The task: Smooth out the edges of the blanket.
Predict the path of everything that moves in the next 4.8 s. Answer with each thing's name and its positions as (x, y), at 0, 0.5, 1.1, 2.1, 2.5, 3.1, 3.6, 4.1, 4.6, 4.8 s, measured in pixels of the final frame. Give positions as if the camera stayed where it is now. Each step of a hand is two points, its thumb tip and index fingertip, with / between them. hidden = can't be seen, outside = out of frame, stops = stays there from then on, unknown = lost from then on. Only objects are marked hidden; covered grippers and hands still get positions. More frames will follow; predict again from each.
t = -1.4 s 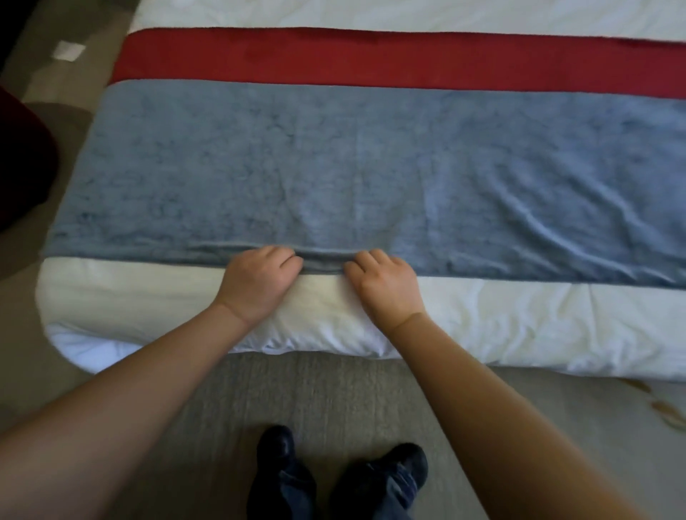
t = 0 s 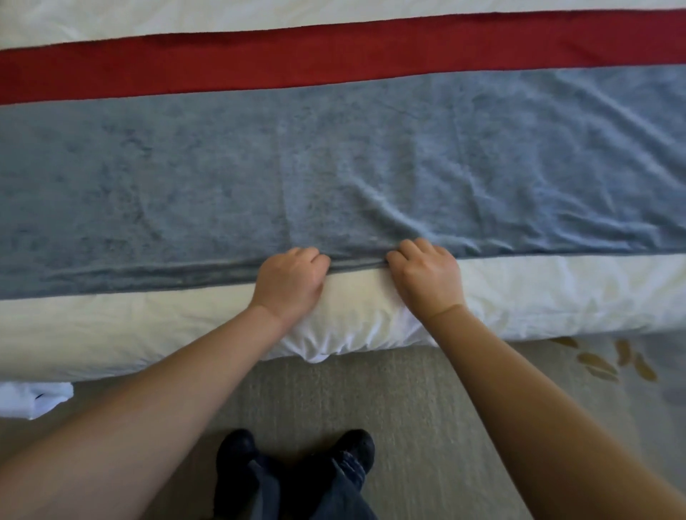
blue-gray blanket with red stripe: (439, 145) (450, 140) (461, 144) (522, 132) (539, 120) (665, 119) outside outside outside outside
left hand: (310, 276)/(314, 272) (378, 275)/(383, 274) (456, 278)/(465, 271) (635, 254)/(639, 256) outside outside outside outside outside outside
right hand: (409, 276)/(402, 275) (457, 268)/(452, 267) (544, 264)/(536, 263) outside outside outside outside outside outside outside

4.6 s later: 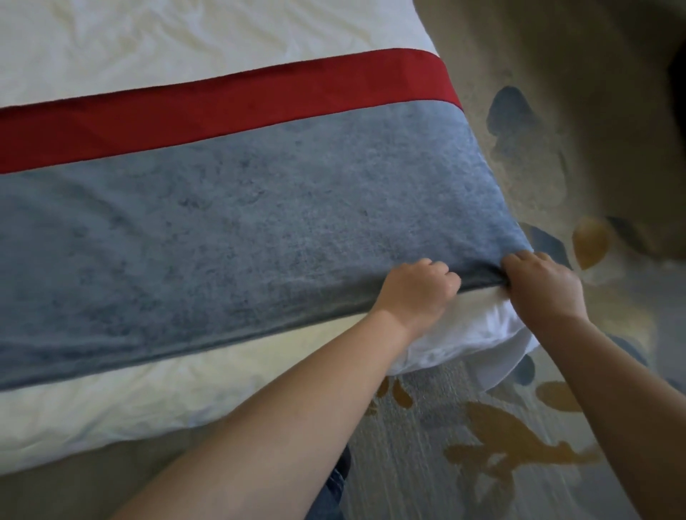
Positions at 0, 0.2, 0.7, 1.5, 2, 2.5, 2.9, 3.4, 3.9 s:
blue-gray blanket with red stripe: (64, 236) outside outside outside outside outside outside (28, 200) outside
left hand: (429, 285)/(433, 288) (395, 290)/(389, 280) (37, 336)/(49, 311) outside outside outside (75, 94)/(74, 99) (155, 82)/(152, 88) (85, 65)/(93, 80)
right hand: (520, 280)/(511, 279) (488, 285)/(486, 271) (97, 308)/(120, 282) outside/(13, 154) (47, 100)/(55, 92) (60, 99)/(73, 100) (133, 85)/(149, 91) (214, 75)/(230, 82) (202, 64)/(220, 72)

